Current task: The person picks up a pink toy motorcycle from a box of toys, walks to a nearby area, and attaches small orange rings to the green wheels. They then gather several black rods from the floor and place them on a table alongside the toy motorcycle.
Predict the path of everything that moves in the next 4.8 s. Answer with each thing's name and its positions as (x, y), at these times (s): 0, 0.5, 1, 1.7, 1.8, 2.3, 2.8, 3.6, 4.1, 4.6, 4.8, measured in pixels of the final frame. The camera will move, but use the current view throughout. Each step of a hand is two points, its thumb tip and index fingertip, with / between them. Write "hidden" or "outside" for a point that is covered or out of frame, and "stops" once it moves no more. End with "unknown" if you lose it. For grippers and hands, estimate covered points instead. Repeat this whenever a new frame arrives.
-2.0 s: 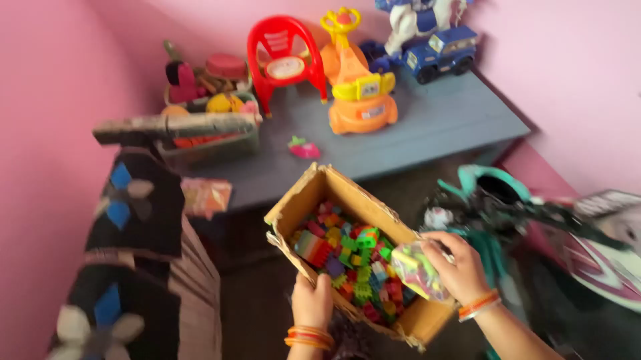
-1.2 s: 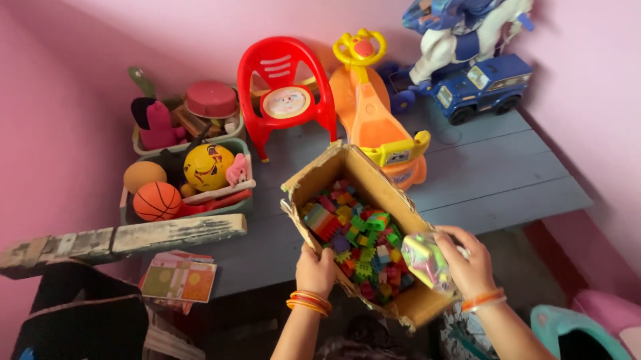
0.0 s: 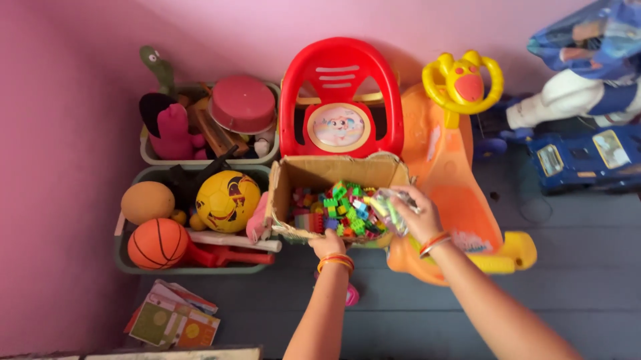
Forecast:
clear plastic bag of pastel sticks: (391, 210) (379, 199) (370, 204) (344, 123) (341, 124) (338, 125) (338, 125) (338, 125) (338, 125) (338, 125) hidden
pink toy motorcycle: (351, 295) (351, 295) (351, 295) (351, 295) (351, 295) (351, 295) (328, 286) (338, 244) (306, 270) outside outside
left hand: (329, 228)/(321, 236) (330, 223)/(316, 226) (341, 228)/(329, 230) (345, 221)/(343, 226) (344, 225)/(341, 229) (315, 288)/(305, 290) (316, 290)/(314, 286) (294, 267)/(297, 258) (291, 310)/(290, 294) outside outside
right hand: (393, 200)/(392, 192) (377, 188)/(377, 183) (369, 191)/(371, 187) (344, 114)/(349, 108) (342, 119)/(350, 110) (335, 249)/(332, 241) (339, 300)/(338, 268) (356, 248)/(339, 259) (334, 260)/(301, 285) outside outside

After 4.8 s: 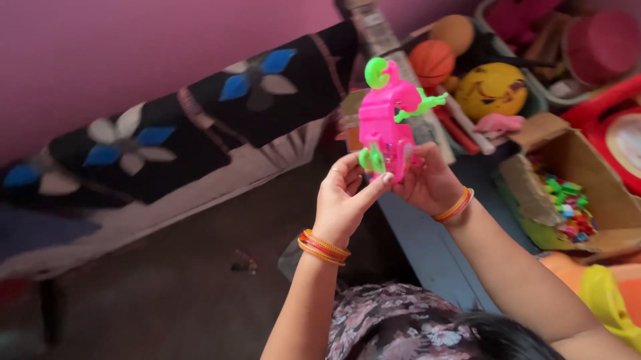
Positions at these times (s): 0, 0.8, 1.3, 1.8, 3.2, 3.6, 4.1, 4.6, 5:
pink toy motorcycle: (388, 122) outside outside outside outside outside outside outside outside
left hand: (385, 175)/(375, 154) (129, 340)/(107, 326) outside outside outside outside outside outside outside
right hand: (413, 143)/(379, 146) (171, 271)/(167, 297) outside outside outside outside outside outside outside

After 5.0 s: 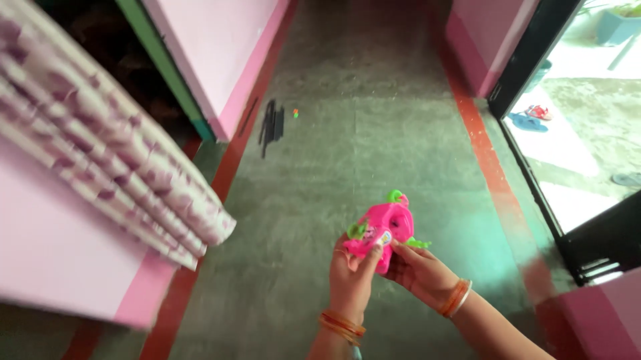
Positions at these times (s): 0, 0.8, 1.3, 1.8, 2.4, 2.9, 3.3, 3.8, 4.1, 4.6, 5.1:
pink toy motorcycle: (384, 230) (389, 45) (351, 25) (318, 10) (283, 34) (280, 79) (277, 90) (273, 71) (282, 45) (295, 32) (296, 32)
small green toy wheel: (295, 116) (295, 116) (295, 116) (295, 116) (295, 116) (295, 116) (289, 101) (280, 81) (288, 47) (300, 37) (300, 39)
left hand: (375, 245)/(360, 226) (393, 51)/(378, 39) (354, 21)/(343, 21) (322, 6)/(313, 11) (285, 26)/(277, 30) (283, 79)/(276, 82) (279, 91)/(273, 91) (276, 74)/(269, 71) (285, 50)/(278, 44) (297, 41)/(296, 34) (298, 42)/(298, 33)
right hand: (399, 240)/(379, 241) (395, 60)/(384, 62) (357, 36)/(349, 41) (323, 17)/(319, 22) (290, 42)/(289, 46) (298, 95)/(297, 97) (297, 118)/(294, 120) (281, 83)/(279, 80) (290, 48)/(289, 45) (302, 37)/(302, 36) (302, 39)/(302, 37)

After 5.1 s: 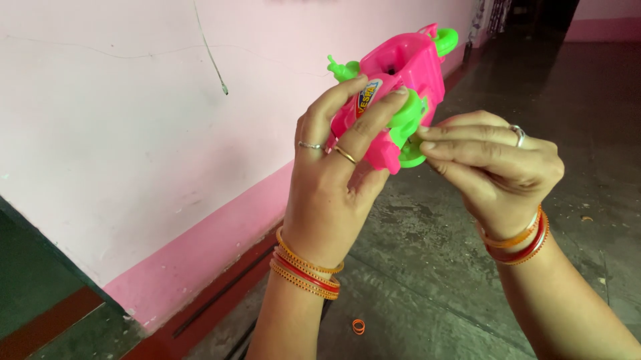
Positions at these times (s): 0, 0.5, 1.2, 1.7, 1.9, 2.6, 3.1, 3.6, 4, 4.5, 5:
pink toy motorcycle: (393, 92) (388, 95) (372, 108) (371, 130) (364, 142) (342, 143) (343, 128) (347, 125) (339, 124) (339, 116) (347, 108)
small green toy wheel: (413, 152) (410, 152) (402, 153) (401, 156) (395, 161) (384, 169) (396, 179) (397, 177) (384, 175) (390, 165) (395, 162)
left hand: (388, 168)/(395, 100) (391, 166)/(397, 111) (389, 175)/(373, 120) (392, 181)/(366, 120) (374, 167)/(353, 131) (370, 179)/(356, 149) (364, 179)/(351, 160) (360, 176)/(347, 157) (357, 174)/(343, 157) (365, 175)/(346, 156) (381, 176)/(368, 160)
right hand: (428, 151)/(433, 141) (428, 151)/(431, 141) (418, 149)/(417, 139) (415, 153)/(417, 147) (409, 156)/(410, 151) (388, 184)/(394, 174) (404, 177)/(410, 171) (404, 173)/(411, 170) (389, 174)/(397, 167) (396, 170)/(400, 169) (422, 169)/(414, 146)

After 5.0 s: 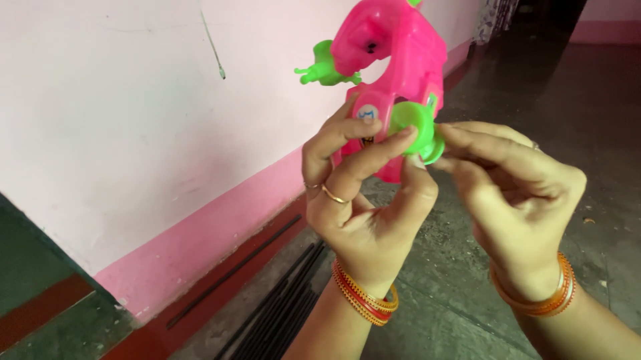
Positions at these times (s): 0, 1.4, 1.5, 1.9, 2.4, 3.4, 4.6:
pink toy motorcycle: (389, 82) (381, 93) (384, 93) (374, 95) (378, 98) (370, 101) (368, 104)
small green toy wheel: (435, 148) (420, 135) (420, 134) (418, 128) (429, 136) (420, 139) (414, 137)
left hand: (420, 163)/(411, 142) (397, 159)/(391, 145) (398, 154)/(392, 137) (388, 155)/(371, 116) (412, 164)/(387, 127) (406, 167)/(381, 130) (408, 167)/(387, 127)
right hand: (465, 157)/(458, 130) (437, 143)/(424, 142) (431, 145)/(420, 142) (431, 139)/(429, 133) (422, 148)/(443, 141) (426, 131)/(436, 119) (420, 136)/(430, 123)

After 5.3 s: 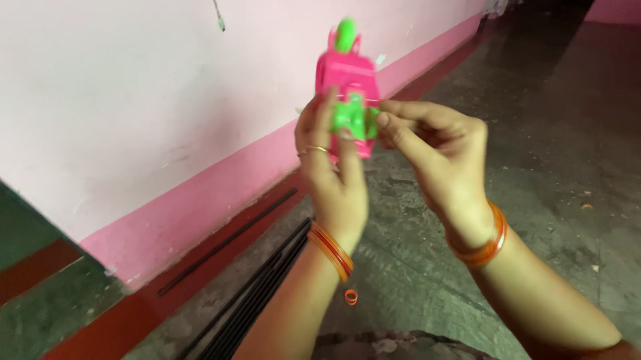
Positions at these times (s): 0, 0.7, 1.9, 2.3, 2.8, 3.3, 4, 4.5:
pink toy motorcycle: (348, 90) (346, 143) (297, 211) (299, 214) (297, 188) (297, 131) (304, 120) (308, 122)
small green toy wheel: (373, 123) (359, 137) (318, 216) (321, 218) (322, 194) (338, 150) (346, 148) (349, 147)
small orange ring: (351, 296) (351, 296) (351, 296) (349, 295) (336, 204) (340, 151) (346, 148) (349, 145)
left hand: (353, 131)/(341, 96) (306, 155)/(313, 144) (284, 195)/(279, 186) (287, 202)/(276, 194) (282, 181)/(269, 167) (280, 135)/(251, 102) (295, 133)/(258, 99) (297, 133)/(258, 101)
right hand: (393, 119)/(390, 103) (372, 121)/(349, 110) (347, 251)/(345, 248) (356, 304)/(354, 300) (342, 209)/(342, 211) (358, 167)/(355, 160) (361, 157)/(357, 138) (359, 149)/(367, 149)

